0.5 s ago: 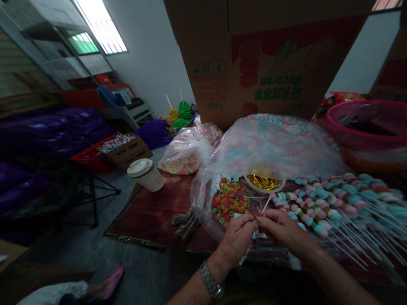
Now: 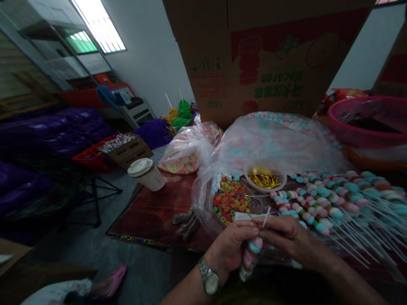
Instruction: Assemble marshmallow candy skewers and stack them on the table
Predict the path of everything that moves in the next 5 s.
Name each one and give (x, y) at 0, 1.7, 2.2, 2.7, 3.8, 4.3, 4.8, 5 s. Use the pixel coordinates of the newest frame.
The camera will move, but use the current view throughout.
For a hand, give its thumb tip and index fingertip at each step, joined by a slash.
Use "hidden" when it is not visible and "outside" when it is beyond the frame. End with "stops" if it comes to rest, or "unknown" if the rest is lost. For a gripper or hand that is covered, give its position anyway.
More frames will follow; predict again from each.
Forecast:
wrapped marshmallow skewer: (252, 254) (255, 265) hidden hidden hidden hidden hidden hidden
clear printed candy wrapper: hidden hidden hidden (270, 223) (309, 241) (297, 234) (286, 216) (280, 214)
gold twist tie: (256, 223) (268, 241) hidden hidden hidden hidden hidden hidden
left hand: (260, 233)/(257, 242) (274, 247)/(262, 263) (312, 265)/(310, 248) (269, 214)/(266, 216) (292, 241)/(292, 241) (288, 241)/(288, 242) (278, 218)/(277, 223) (269, 214)/(272, 217)
right hand: (260, 233)/(252, 238) (274, 249)/(279, 265) (374, 292)/(349, 285) (381, 261)/(373, 260) (320, 242)/(317, 249) (311, 238)/(310, 245) (357, 187)/(353, 189) (386, 197)/(374, 200)

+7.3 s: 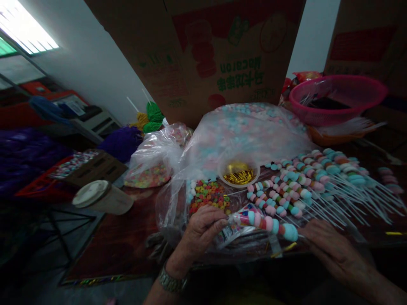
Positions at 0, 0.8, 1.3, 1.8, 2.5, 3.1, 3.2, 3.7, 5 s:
pastel marshmallow skewer: (272, 225) (262, 241) (258, 239) (250, 241) (242, 244) (234, 250) (228, 261) (220, 282) (212, 235)
clear printed candy wrapper: (234, 222) (257, 241) (258, 239) (254, 241) (246, 243) (236, 246) (231, 255) (220, 282) (212, 235)
left hand: (226, 222)/(229, 224) (274, 267)/(257, 248) (271, 253)/(264, 221) (263, 257)/(250, 244) (250, 260)/(246, 238) (244, 254)/(244, 258) (246, 261)/(244, 268) (249, 264)/(241, 277) (216, 210)/(219, 212)
right hand: (306, 243)/(293, 235) (293, 241)/(297, 251) (282, 243)/(290, 255) (274, 245)/(286, 259) (258, 246)/(270, 265) (243, 245)/(245, 257) (242, 245)/(245, 258) (248, 250)/(234, 246) unknown

